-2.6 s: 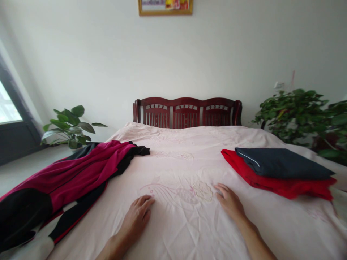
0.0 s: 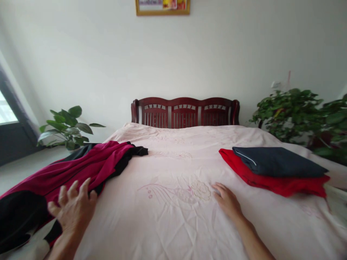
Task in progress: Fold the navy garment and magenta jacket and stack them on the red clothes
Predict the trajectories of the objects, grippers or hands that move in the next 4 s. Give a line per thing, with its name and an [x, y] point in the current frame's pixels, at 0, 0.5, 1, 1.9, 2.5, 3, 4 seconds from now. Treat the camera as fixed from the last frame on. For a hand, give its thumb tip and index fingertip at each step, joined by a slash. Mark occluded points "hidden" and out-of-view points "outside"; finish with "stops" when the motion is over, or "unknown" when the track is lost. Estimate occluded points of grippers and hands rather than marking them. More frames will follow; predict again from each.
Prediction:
magenta and black jacket: [73, 174] [73, 174] [101, 174] [133, 175] [136, 175] [145, 184] [143, 180]

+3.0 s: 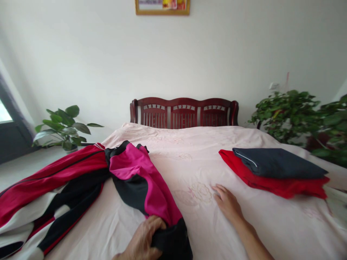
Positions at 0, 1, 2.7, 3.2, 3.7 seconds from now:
magenta and black jacket: [145, 186] [143, 182] [185, 179] [223, 173] [181, 147]
left hand: [155, 251]/[162, 239] [155, 234]/[161, 230] [158, 216]/[152, 209] [175, 173]/[172, 172] [138, 141]/[141, 138]

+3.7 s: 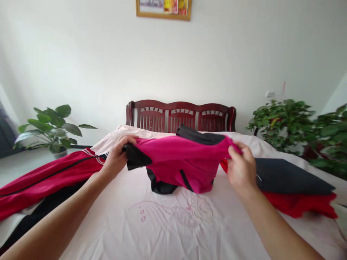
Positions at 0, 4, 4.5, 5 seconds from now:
magenta and black jacket: [182, 160] [160, 172] [163, 194] [164, 193]
right hand: [229, 147]/[233, 143] [180, 177]/[176, 178] [213, 216]/[224, 223] [208, 176]/[197, 170]

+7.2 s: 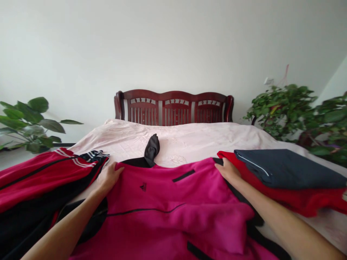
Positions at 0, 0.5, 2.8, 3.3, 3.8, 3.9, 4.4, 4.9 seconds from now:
magenta and black jacket: [168, 209] [169, 209] [174, 220] [172, 224] [172, 224] [172, 224] [169, 216] [172, 212]
left hand: [123, 166]/[120, 169] [118, 201]/[122, 189] outside outside [143, 194]/[144, 185] [150, 191]/[151, 179] [163, 172]/[162, 176] [158, 156]/[155, 154]
right hand: [213, 162]/[215, 161] [234, 189]/[233, 189] [279, 236]/[277, 231] [233, 250]/[222, 224] [198, 181]/[191, 175] [192, 176]/[185, 170] [189, 181]/[187, 172] [193, 183]/[189, 175]

